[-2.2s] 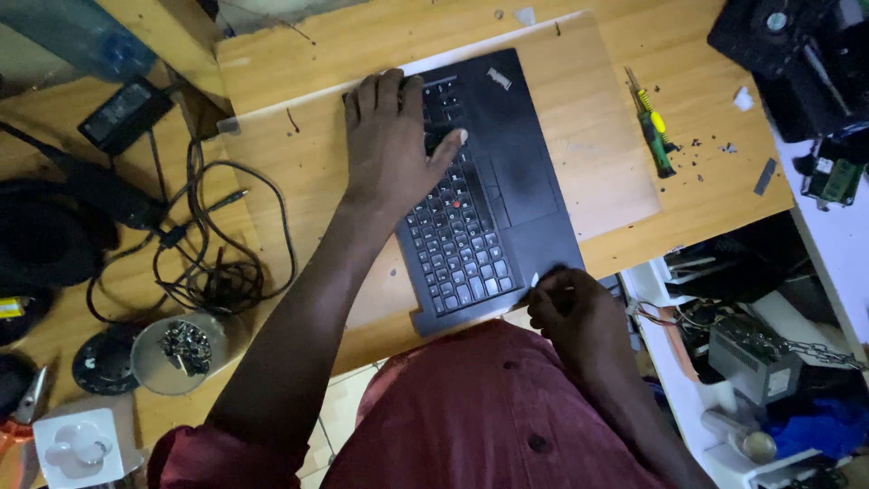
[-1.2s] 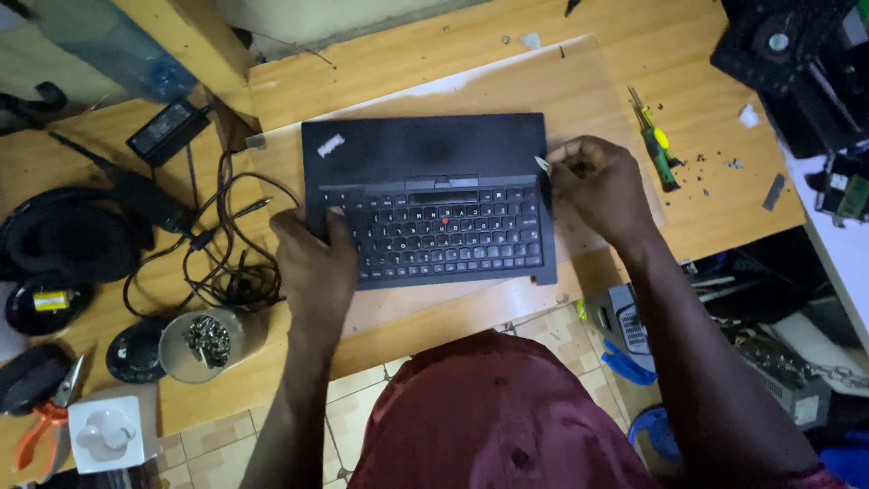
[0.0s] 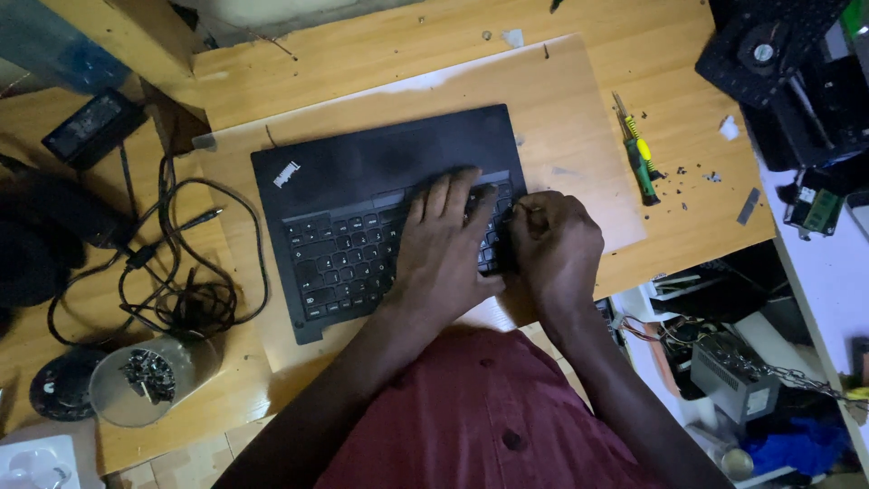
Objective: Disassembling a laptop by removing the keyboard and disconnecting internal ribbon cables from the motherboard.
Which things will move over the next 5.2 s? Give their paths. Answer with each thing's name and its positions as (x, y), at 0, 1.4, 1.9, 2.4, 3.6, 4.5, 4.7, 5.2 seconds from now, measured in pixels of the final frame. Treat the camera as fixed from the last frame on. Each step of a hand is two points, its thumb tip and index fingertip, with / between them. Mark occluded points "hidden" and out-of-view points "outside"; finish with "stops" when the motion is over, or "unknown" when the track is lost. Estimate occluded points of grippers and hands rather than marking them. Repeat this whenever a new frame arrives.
small metal pry blade: (515, 208) hidden hidden hidden hidden (470, 185) stops
left hand: (498, 281)/(493, 193) (491, 283)/(497, 202) (487, 284)/(497, 199) (489, 285)/(501, 196) (499, 286)/(486, 197) (473, 278)/(430, 201) stops
right hand: (517, 207)/(527, 202) (511, 212)/(518, 220) (508, 226)/(511, 228) (511, 224)/(513, 232) (521, 213)/(529, 213) (478, 193)/(477, 184) stops

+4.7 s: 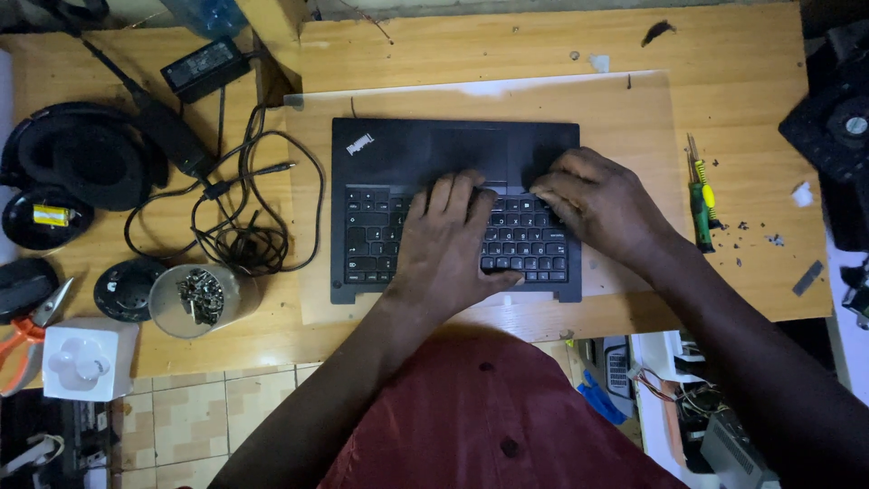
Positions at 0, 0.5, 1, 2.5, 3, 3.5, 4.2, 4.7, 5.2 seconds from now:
left hand: (516, 278)/(492, 196) (518, 279)/(493, 198) (520, 282)/(492, 197) (520, 279)/(487, 183) (519, 277)/(484, 181) (519, 276)/(486, 188) (497, 273)/(449, 171) (497, 259)/(480, 199) (488, 210)/(487, 196)
right hand: (539, 198)/(539, 189) (539, 199)/(540, 190) (530, 212)/(536, 200) (532, 205)/(537, 193) (527, 216)/(530, 192) (528, 215)/(536, 198) (528, 189)/(545, 172) (539, 187)/(540, 181) (538, 202)/(533, 198)

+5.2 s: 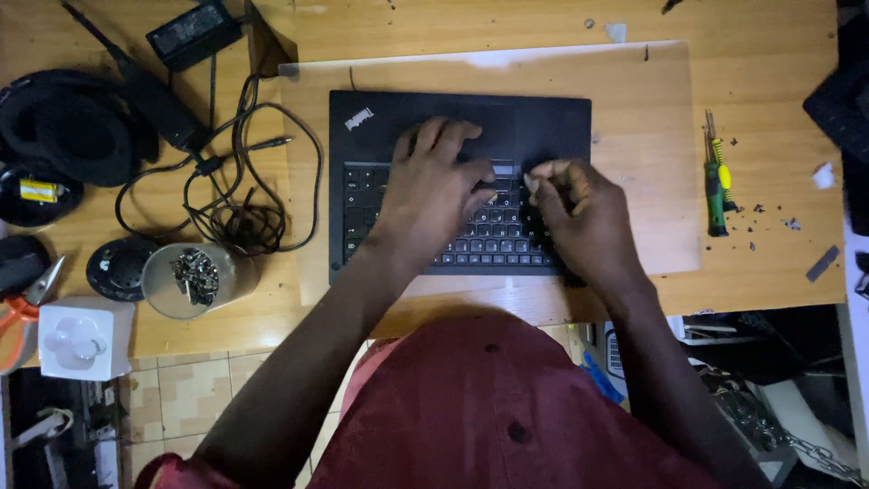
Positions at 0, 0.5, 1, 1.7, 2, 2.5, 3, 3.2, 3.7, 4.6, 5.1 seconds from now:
small metal pry blade: (528, 182) (512, 193) (511, 194) (513, 195) (511, 195) (511, 196) (505, 199) (515, 203) (510, 201) (512, 205) (521, 209)
right hand: (541, 182)/(536, 177) (523, 188)/(523, 184) (525, 194)/(521, 186) (528, 192)/(526, 185) (523, 198)/(525, 191) (524, 204)/(527, 197) (517, 213)/(512, 208) stops

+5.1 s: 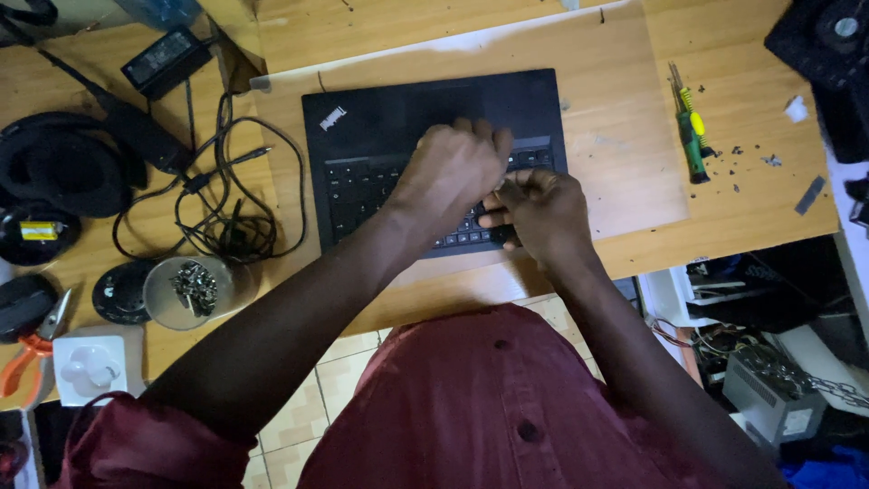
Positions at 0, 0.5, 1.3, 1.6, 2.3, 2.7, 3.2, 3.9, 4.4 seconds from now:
left hand: (470, 171)/(469, 171) (477, 156)/(482, 159) (471, 164)/(477, 162) (480, 163)/(481, 160) (488, 160)/(484, 157) (474, 172)/(473, 156) (482, 156)/(475, 161) (486, 157)/(460, 163) (479, 166)/(457, 168)
right hand: (497, 182)/(494, 185) (498, 184)/(495, 185) (494, 175)/(495, 179) (496, 171)/(498, 173) (497, 167)/(497, 163) (499, 169)/(494, 159) (497, 169)/(497, 158) (513, 193)/(506, 196) (509, 180)/(504, 179)

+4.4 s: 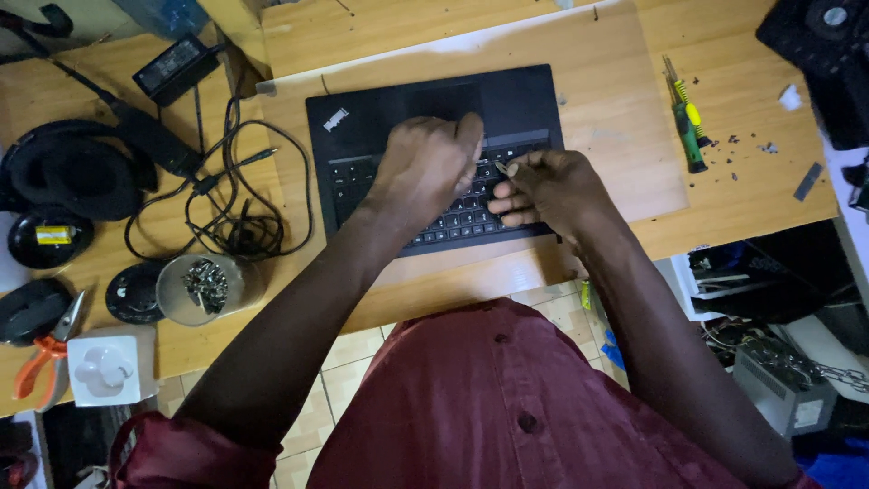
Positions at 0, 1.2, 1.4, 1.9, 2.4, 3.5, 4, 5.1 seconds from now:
small metal pry blade: (500, 167) (484, 167) (482, 166) (481, 171) (486, 165) (473, 170) (457, 170) (486, 160)
left hand: (480, 160)/(459, 162) (477, 158)/(466, 154) (477, 156)/(464, 155) (480, 160)/(463, 163) (473, 169)/(463, 157) (424, 164)/(419, 148) (432, 169)/(417, 153) (420, 168)/(416, 161)
right hand: (509, 170)/(504, 171) (495, 164)/(489, 168) (488, 164)/(485, 171) (492, 161)/(494, 170) (496, 167)/(495, 166) (480, 167)/(473, 175) (462, 168)/(460, 173) (489, 158)/(485, 162)

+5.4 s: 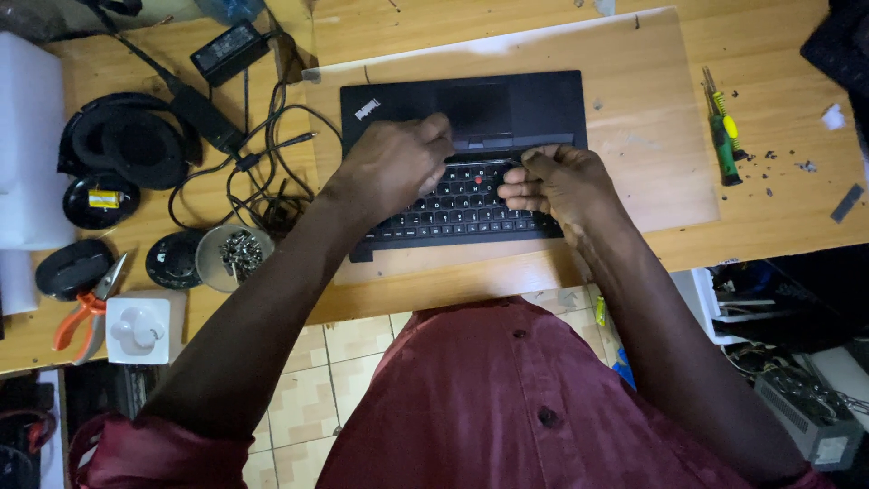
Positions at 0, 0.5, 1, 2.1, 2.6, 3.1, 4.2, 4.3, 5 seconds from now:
small metal pry blade: (520, 160) (512, 164) (549, 168) (494, 140) (508, 132) (509, 135) hidden hidden hidden
black spacebar keycap: (479, 158) (476, 150) (478, 145) (467, 143) (474, 138) (481, 137) (475, 146) stops
left hand: (444, 162)/(444, 154) (440, 160)/(438, 151) (447, 155)/(442, 154) (435, 202)/(446, 189) (443, 201)/(451, 182) (462, 139)/(458, 138) (466, 173)/(460, 155) (474, 187)/(463, 153) (477, 196)/(456, 155)
right hand: (523, 157)/(522, 159) (516, 159)/(513, 162) (562, 169)/(550, 165) (500, 138)/(500, 134) (515, 131)/(512, 127) (517, 133)/(514, 128) (512, 148)/(510, 144) (514, 157)/(508, 145) (517, 166)/(507, 161)

